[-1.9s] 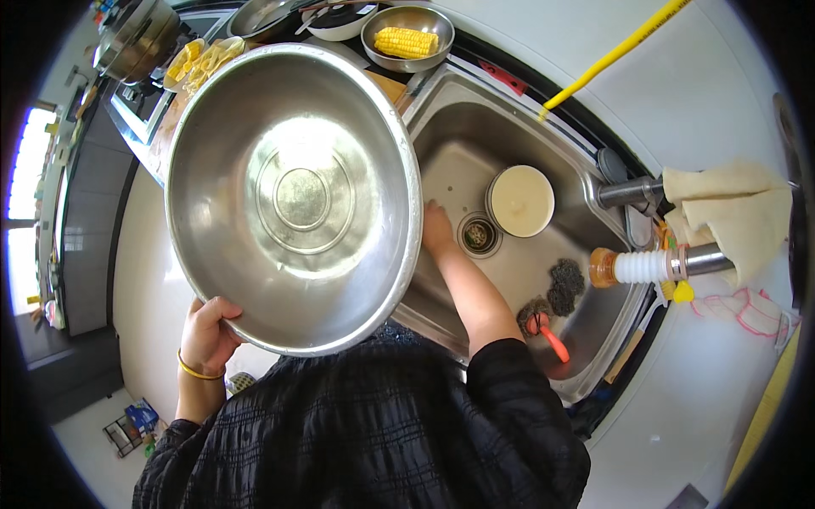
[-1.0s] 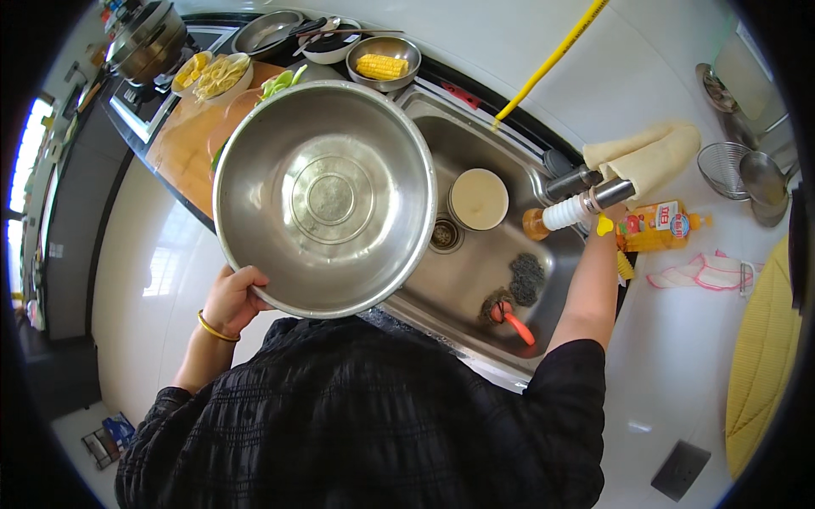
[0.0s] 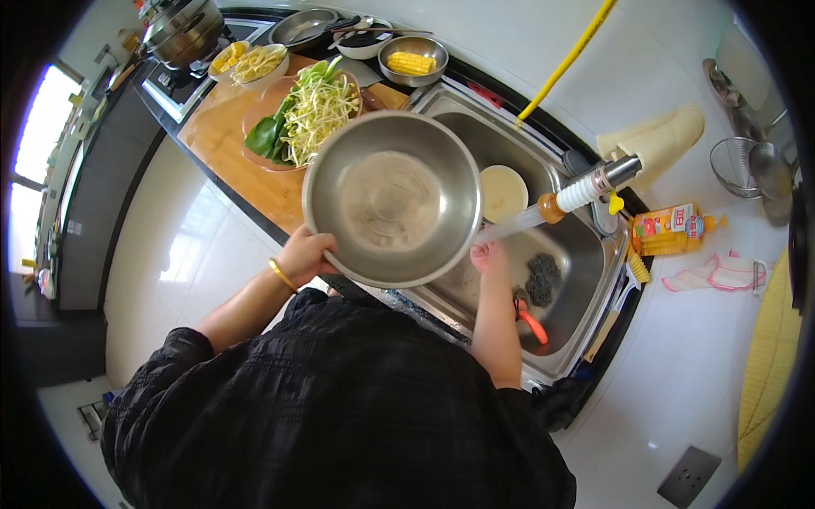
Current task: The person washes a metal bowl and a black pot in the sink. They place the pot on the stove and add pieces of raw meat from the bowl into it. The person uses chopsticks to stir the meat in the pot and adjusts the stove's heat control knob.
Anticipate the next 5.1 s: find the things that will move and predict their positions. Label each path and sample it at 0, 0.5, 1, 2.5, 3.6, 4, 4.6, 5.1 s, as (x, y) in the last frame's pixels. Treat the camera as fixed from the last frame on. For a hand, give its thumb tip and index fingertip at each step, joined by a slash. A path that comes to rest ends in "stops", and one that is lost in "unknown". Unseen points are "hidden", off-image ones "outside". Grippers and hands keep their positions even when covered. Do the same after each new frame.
large steel basin: (392, 200) (425, 170) (389, 219) (203, 304) (259, 478) (275, 492) (283, 478) (265, 503)
left hand: (336, 243)/(345, 228) (358, 216)/(349, 165) (323, 225)/(321, 198) (217, 352)/(216, 338) (289, 497)/(295, 493) (309, 499)/(311, 502) (312, 489)/(318, 494) (266, 496)/(266, 498)
right hand: (490, 229)/(487, 226) (577, 222)/(572, 224) (616, 178)/(613, 184) (461, 151)/(451, 146) (252, 450)/(257, 442) (267, 476)/(268, 471) (244, 437)/(253, 431) (226, 439)/(225, 437)

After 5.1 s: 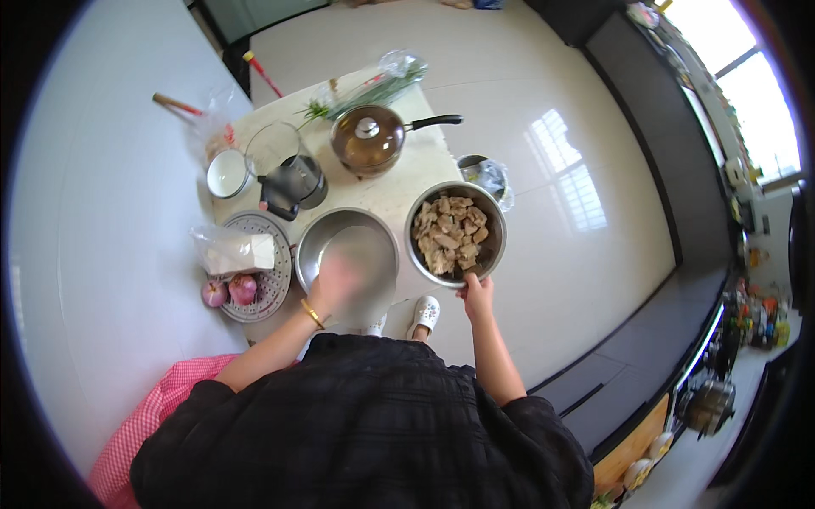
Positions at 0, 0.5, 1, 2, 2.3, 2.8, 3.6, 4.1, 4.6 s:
steel bowl of meat: (455, 234) (517, 332) (568, 423) (623, 429) (638, 427) (633, 461) stops
left hand: (356, 276)/(347, 256) (454, 317)/(473, 303) (537, 410)/(545, 401) (622, 410)/(622, 394) (642, 401)/(643, 398) (639, 442)/(640, 439) (680, 410)/(664, 409) (734, 345)/(724, 348) (735, 365)/(730, 365)
right hand: (466, 274)/(466, 268) (513, 374)/(516, 367) (547, 447)/(549, 440) (594, 450)/(593, 445) (616, 443)/(609, 441) (610, 476)/(605, 475) (626, 480)/(617, 486) (676, 441)/(673, 444) (692, 443)/(687, 446)

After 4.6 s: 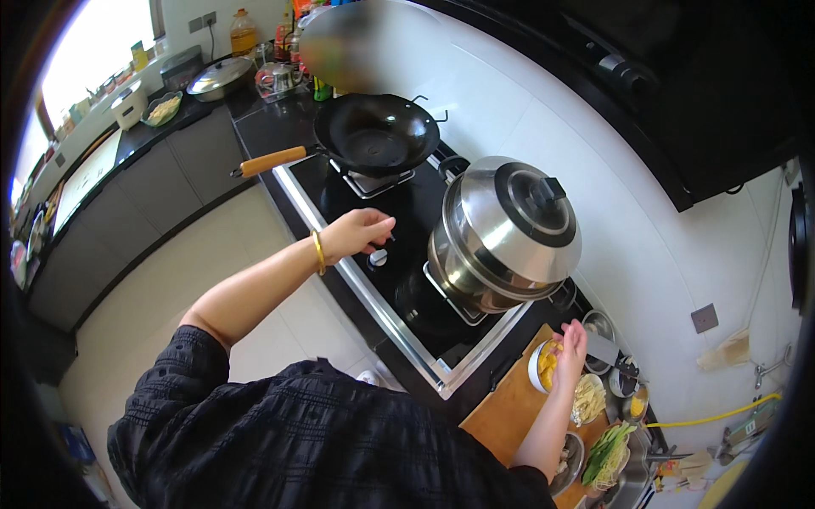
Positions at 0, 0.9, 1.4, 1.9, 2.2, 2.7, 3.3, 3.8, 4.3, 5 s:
steel steamer pot with lid: (504, 237) (509, 243) (541, 254) (400, 508) outside outside outside outside outside outside
left hand: (395, 221)/(394, 227) (462, 169)/(455, 176) (504, 131)/(492, 144) (480, 400)/(479, 407) outside outside outside outside outside outside/(333, 501)
right hand: (574, 329)/(574, 323) (579, 301)/(565, 307) (612, 362)/(595, 364) outside outside outside outside outside outside unknown

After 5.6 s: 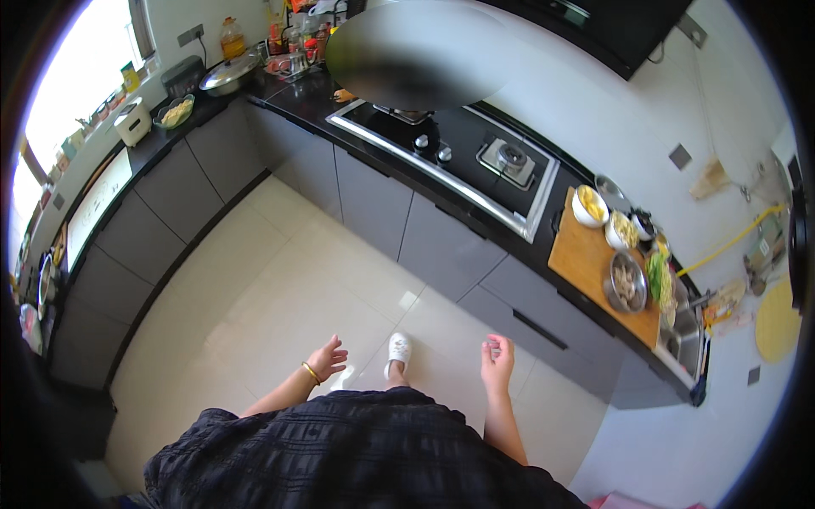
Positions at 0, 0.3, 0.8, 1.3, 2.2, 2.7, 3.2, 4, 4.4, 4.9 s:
grey cabinet door: (446, 249) (446, 249) (446, 249) (435, 277) (437, 288) (418, 249) (427, 233) hidden hidden hidden
grey cabinet door: (372, 204) (372, 204) (372, 204) (372, 204) (349, 213) (354, 208) (373, 203) hidden hidden hidden
left hand: (334, 336)/(340, 343) (340, 273)/(339, 281) (371, 178)/(365, 189) (375, 172)/(375, 183) (350, 199)/(342, 203) (360, 206)/(352, 207) (361, 189)/(364, 190) (268, 142)/(270, 152) (262, 110)/(264, 122) (265, 115)/(266, 122)
right hand: (486, 344)/(491, 339) (457, 256)/(455, 262) (468, 226)/(455, 231) (454, 260)/(451, 270) (453, 276)/(463, 289) (448, 243)/(447, 249) (400, 219)/(399, 221) (339, 172)/(336, 179) (306, 129)/(311, 146) (312, 127)/(311, 140)

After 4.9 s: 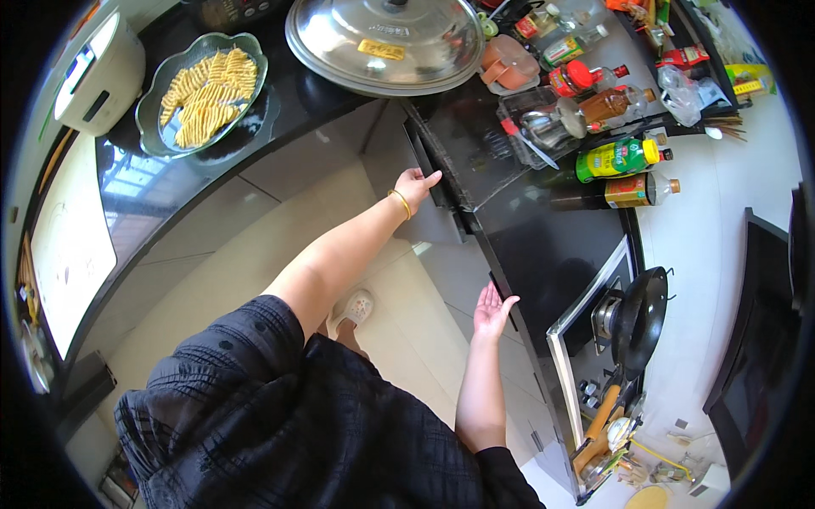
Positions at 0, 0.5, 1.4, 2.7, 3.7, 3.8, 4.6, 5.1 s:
black clay pot: hidden hidden (495, 261) (495, 261) (512, 245) (512, 246) (476, 254) (428, 293)
black pot lid: hidden hidden hidden hidden (525, 244) (525, 244) (485, 252) (425, 289)
grey cabinet door: (414, 178) (355, 163) (328, 185) (338, 180) stops
grey cabinet door: (465, 280) (442, 321) (454, 363) stops
left hand: (437, 174)/(426, 173) (352, 180)/(336, 161) (289, 254)/(276, 220) (335, 294)/(340, 261) (401, 258)/(408, 237) (401, 259)/(407, 238) (462, 243)/(468, 230) (384, 298)/(400, 272)
right hand: (520, 299)/(497, 287) (465, 334)/(465, 340) (475, 383)/(488, 387) (474, 304)/(475, 307) (513, 273)/(513, 269) (513, 274)/(513, 269) (472, 282)/(472, 275) (404, 331)/(411, 322)

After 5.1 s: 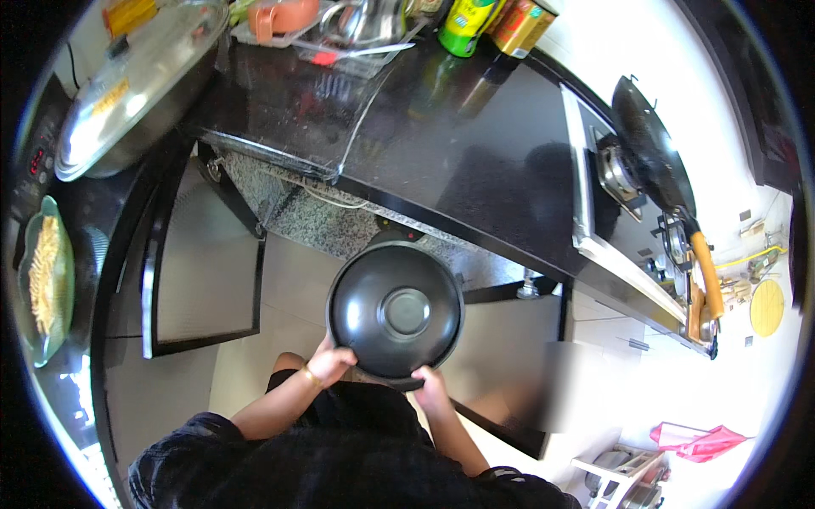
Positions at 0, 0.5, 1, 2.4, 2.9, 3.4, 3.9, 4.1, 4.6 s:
black clay pot: (395, 317) (553, 490) outside (720, 413) (723, 379) (732, 354) (726, 334) (723, 328) (719, 320)
black pot lid: (397, 310) (526, 460) (654, 507) (719, 411) (739, 345) (729, 325) (718, 321) (718, 326) (712, 328)
left hand: (355, 358)/(352, 315) outside/(462, 489) outside (717, 418)/(723, 410) (740, 344)/(746, 334) (734, 315)/(729, 315) (722, 315)/(718, 309) (718, 325)/(720, 315) (710, 329)/(715, 318)
right hand: (414, 372)/(415, 355) outside/(516, 496) outside (699, 435)/(698, 427) (707, 401)/(705, 394) (720, 374)/(716, 370) (718, 350)/(715, 346) (716, 341)/(713, 338) (713, 334)/(712, 332)

